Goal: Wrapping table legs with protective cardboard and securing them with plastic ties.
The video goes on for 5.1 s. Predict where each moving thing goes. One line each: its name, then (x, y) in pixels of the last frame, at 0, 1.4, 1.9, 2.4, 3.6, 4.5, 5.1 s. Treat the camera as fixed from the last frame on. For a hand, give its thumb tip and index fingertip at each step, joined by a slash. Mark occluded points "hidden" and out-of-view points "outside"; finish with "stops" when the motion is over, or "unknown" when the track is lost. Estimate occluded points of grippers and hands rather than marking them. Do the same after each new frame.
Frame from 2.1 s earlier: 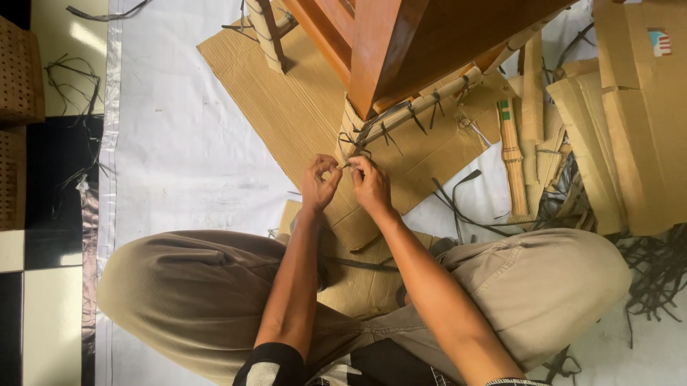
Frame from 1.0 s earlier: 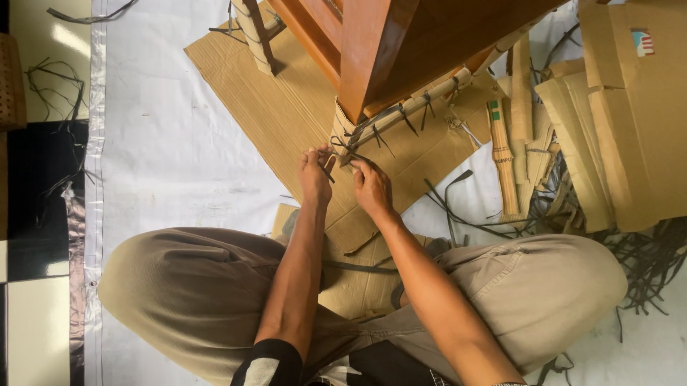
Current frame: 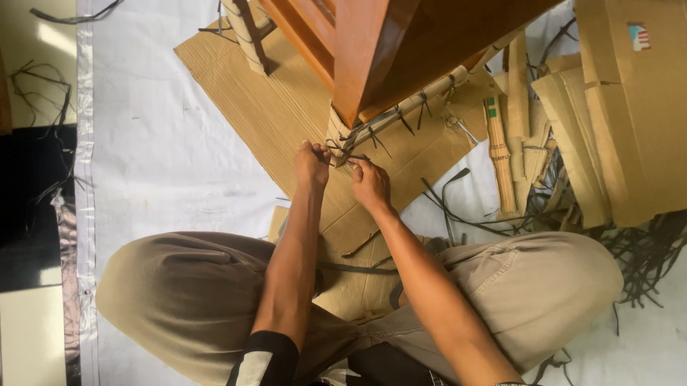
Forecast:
black plastic tie: (339, 157) (345, 169) (341, 171) (343, 167) (339, 170) (342, 170) (344, 176)
left hand: (302, 141)/(308, 144) (342, 172)/(343, 182) (338, 167)/(333, 168) (336, 166)/(336, 171) (329, 160)/(329, 163) (336, 157)/(335, 159) (327, 160)/(325, 158)
right hand: (357, 168)/(348, 162) (342, 176)/(342, 169) (345, 176)/(341, 172) (343, 172)/(344, 170) (341, 178)/(342, 176) (345, 186)/(345, 190) (353, 196)/(353, 196)

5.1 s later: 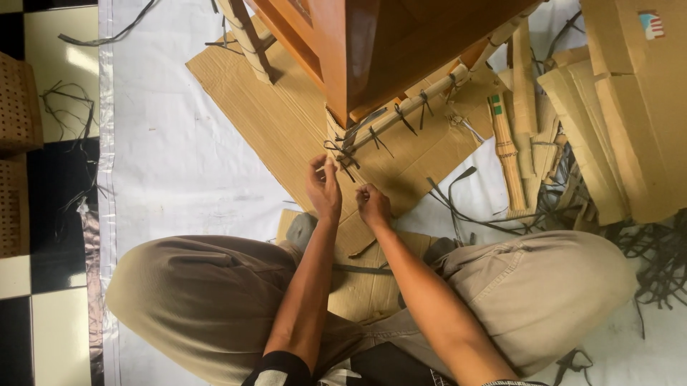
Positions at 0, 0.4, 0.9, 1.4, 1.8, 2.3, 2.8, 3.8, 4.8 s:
black plastic tie: hidden hidden hidden hidden (470, 251) (473, 244) (423, 218) (362, 197) (348, 186)
left hand: (329, 158)/(327, 156) (357, 189)/(358, 189) (393, 218)/(393, 218) (416, 238)/(416, 238) (424, 244)/(423, 244) (424, 238)/(422, 239) (420, 212)/(423, 213) (365, 195)/(362, 198) (330, 175)/(339, 165)
right hand: (357, 194)/(358, 193) (375, 202)/(374, 202) (405, 220)/(403, 219) (442, 242)/(441, 240) (485, 256)/(488, 251) (482, 250)/(491, 241) (427, 220)/(429, 217) (363, 206)/(366, 200) (361, 182)/(360, 177)

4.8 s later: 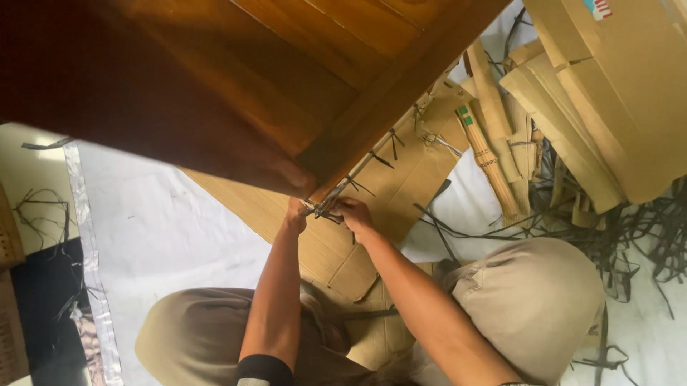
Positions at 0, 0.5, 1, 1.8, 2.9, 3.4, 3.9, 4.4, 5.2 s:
left hand: (304, 206)/(314, 194) (309, 214)/(308, 219) (309, 199)/(309, 204) (324, 211)/(323, 212) (328, 212)/(327, 213) (331, 219)/(329, 214) (327, 221)/(325, 217) (323, 217)/(323, 219) (322, 199)/(326, 204)

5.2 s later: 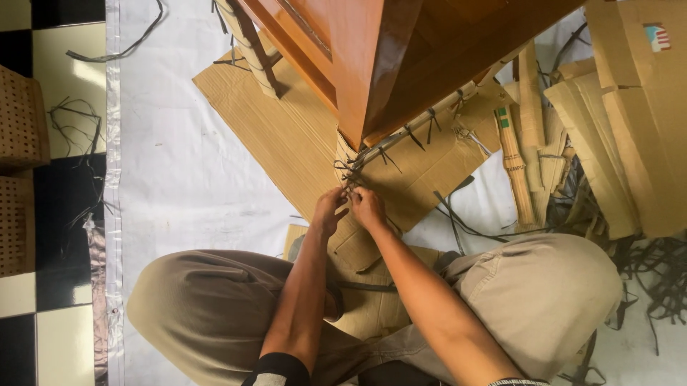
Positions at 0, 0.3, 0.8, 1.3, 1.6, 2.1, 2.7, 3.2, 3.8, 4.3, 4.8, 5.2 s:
black plastic tie: (349, 190) (347, 189) (347, 193) (345, 184) (345, 182) (345, 183) (342, 189) stops
left hand: (342, 184)/(345, 190) (333, 179)/(345, 191) (343, 203)/(342, 196) (328, 185)/(326, 189) (325, 184)/(321, 189) (324, 191)/(329, 185) (336, 201)/(337, 200) (313, 182)/(328, 185) (338, 189)/(338, 192) (337, 192)/(337, 192) (336, 189)/(335, 189) (327, 183)/(328, 186)
right hand: (354, 195)/(353, 194) (349, 196)/(350, 194) (350, 202)/(345, 197) (362, 188)/(361, 185) (365, 192)/(368, 190) (360, 203)/(355, 195) (345, 198)/(336, 190) (341, 193)/(337, 190) (342, 191)/(346, 188) (343, 196)/(339, 188) (341, 195)/(338, 188) (347, 200)/(346, 200)

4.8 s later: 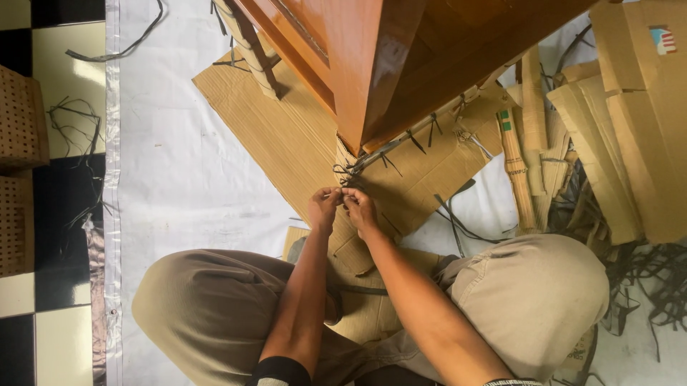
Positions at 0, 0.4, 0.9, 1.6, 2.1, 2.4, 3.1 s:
left hand: (339, 190)/(339, 190) (330, 184)/(331, 186) (325, 177)/(326, 179) (334, 180)/(332, 178) (337, 184)/(333, 177) (337, 188)/(332, 181) (319, 170)/(309, 153)
right hand: (344, 196)/(342, 189) (350, 201)/(349, 201) (354, 206)/(353, 206) (360, 215)/(361, 215) (380, 222)/(381, 223) (384, 224)/(383, 225) (412, 168)/(409, 167)

